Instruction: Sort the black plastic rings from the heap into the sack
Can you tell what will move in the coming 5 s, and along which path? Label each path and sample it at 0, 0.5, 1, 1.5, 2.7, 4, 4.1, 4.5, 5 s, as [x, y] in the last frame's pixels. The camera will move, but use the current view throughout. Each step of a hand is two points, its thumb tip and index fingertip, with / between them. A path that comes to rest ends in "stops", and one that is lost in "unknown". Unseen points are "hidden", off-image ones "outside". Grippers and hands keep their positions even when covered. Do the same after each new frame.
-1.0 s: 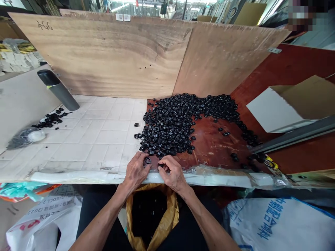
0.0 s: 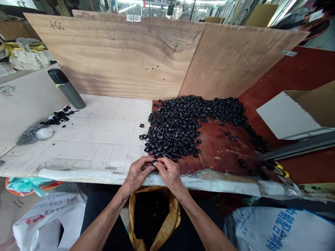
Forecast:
left hand: [155, 166]/[155, 162] [155, 166]/[155, 161] [154, 167]/[156, 162] [154, 165]/[155, 160] [153, 166]/[155, 160] [156, 185]/[157, 180] [157, 167]/[157, 164] [145, 158]/[149, 157] [156, 163]/[157, 160]
right hand: [156, 162]/[156, 165] [158, 165]/[154, 160] [155, 159]/[160, 170] [158, 164]/[157, 162] [159, 162]/[158, 168] [164, 174]/[164, 174] [165, 166]/[165, 163] [164, 165]/[163, 164] [164, 165]/[160, 161]

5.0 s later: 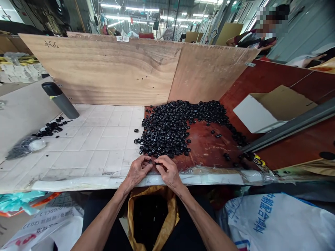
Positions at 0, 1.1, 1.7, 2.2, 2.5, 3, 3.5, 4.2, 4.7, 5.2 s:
black plastic ring: [152, 162] [152, 162] [152, 163] [152, 162] [152, 162] [153, 171] hidden hidden hidden hidden
left hand: [152, 165]/[152, 161] [153, 165]/[154, 161] [153, 166]/[154, 162] [153, 165]/[153, 162] [153, 165]/[154, 162] [153, 174]/[154, 172] [148, 161]/[148, 158] [150, 164]/[149, 160] [150, 164]/[151, 161] [151, 165]/[152, 162]
right hand: [159, 166]/[155, 162] [155, 163]/[153, 162] [155, 164]/[153, 162] [155, 164]/[156, 170] [155, 165]/[155, 166] [156, 174]/[155, 172] [170, 164]/[168, 160] [154, 164]/[152, 160] [153, 164]/[151, 161] [154, 159]/[153, 162]

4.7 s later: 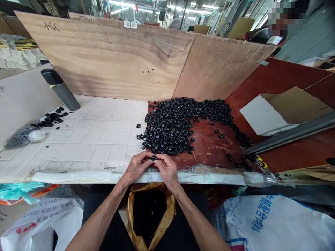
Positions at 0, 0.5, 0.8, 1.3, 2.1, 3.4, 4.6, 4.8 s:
black plastic ring: [154, 158] [154, 159] [154, 158] [153, 158] [156, 180] hidden hidden hidden
left hand: [154, 161]/[155, 157] [154, 162]/[156, 158] [154, 161]/[155, 157] [153, 160]/[153, 157] [152, 182]/[157, 180] [153, 158]/[152, 153] [156, 161]/[156, 155] [155, 161]/[155, 156]
right hand: [157, 160]/[155, 157] [158, 156]/[156, 159] [157, 160]/[156, 163] [155, 162]/[156, 165] [157, 176]/[161, 185] [160, 157]/[159, 154] [158, 160]/[157, 155] [158, 160]/[155, 158]

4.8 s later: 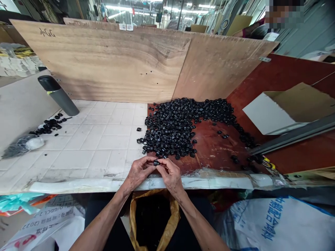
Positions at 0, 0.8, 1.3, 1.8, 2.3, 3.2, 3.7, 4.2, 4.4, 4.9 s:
black plastic ring: [156, 163] [155, 163] [154, 164] [156, 162] [154, 163] [156, 177] [156, 185] hidden hidden hidden
left hand: [156, 167]/[156, 161] [155, 167]/[156, 161] [155, 167]/[155, 162] [154, 167]/[156, 164] [154, 165]/[155, 162] [155, 179]/[155, 174] [155, 190]/[155, 184] [154, 210]/[165, 209] [156, 187]/[158, 188] [157, 158]/[160, 160]
right hand: [158, 166]/[156, 163] [158, 165]/[159, 158] [158, 166]/[156, 164] [159, 163]/[156, 165] [158, 163]/[156, 170] [160, 175]/[158, 178] [158, 189]/[158, 189] [161, 200]/[163, 205] [170, 184]/[172, 188] [172, 165]/[170, 164]

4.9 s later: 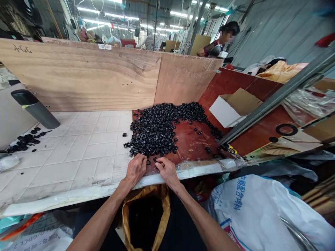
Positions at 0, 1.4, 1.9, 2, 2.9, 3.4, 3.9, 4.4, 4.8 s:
black plastic ring: [148, 162] [149, 165] [149, 166] [149, 166] [148, 164] [146, 189] hidden hidden hidden
black plastic ring: hidden hidden hidden hidden hidden hidden [145, 158] [139, 166] [143, 165]
left hand: [144, 159]/[147, 161] [150, 168]/[149, 164] [149, 169]/[150, 164] [149, 169]/[150, 164] [148, 168]/[148, 164] [145, 185]/[146, 182] [144, 160]/[146, 157] [138, 168]/[141, 161] [141, 168]/[144, 161]
right hand: [158, 163]/[156, 163] [152, 166]/[151, 164] [152, 161]/[151, 167] [152, 162]/[151, 163] [151, 168]/[150, 167] [149, 179]/[152, 181] [155, 161]/[152, 158] [150, 164]/[150, 160] [149, 162]/[148, 160]

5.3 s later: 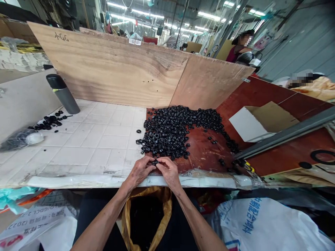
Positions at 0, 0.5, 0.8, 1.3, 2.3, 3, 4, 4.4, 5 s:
black plastic ring: [155, 162] [155, 163] [154, 164] [154, 163] [155, 165] [155, 163] [152, 184] [152, 186] [153, 194]
left hand: [154, 166]/[155, 161] [153, 166]/[157, 161] [153, 165]/[156, 161] [153, 165]/[156, 161] [154, 167]/[158, 163] [154, 165]/[156, 161] [154, 188]/[156, 181] [153, 191]/[155, 185] [148, 199]/[154, 191]
right hand: [158, 164]/[157, 162] [158, 164]/[157, 163] [158, 163]/[156, 165] [157, 164]/[157, 166] [158, 164]/[156, 159] [158, 166]/[156, 165] [157, 182]/[154, 186] [156, 186]/[155, 191] [155, 188]/[156, 199]

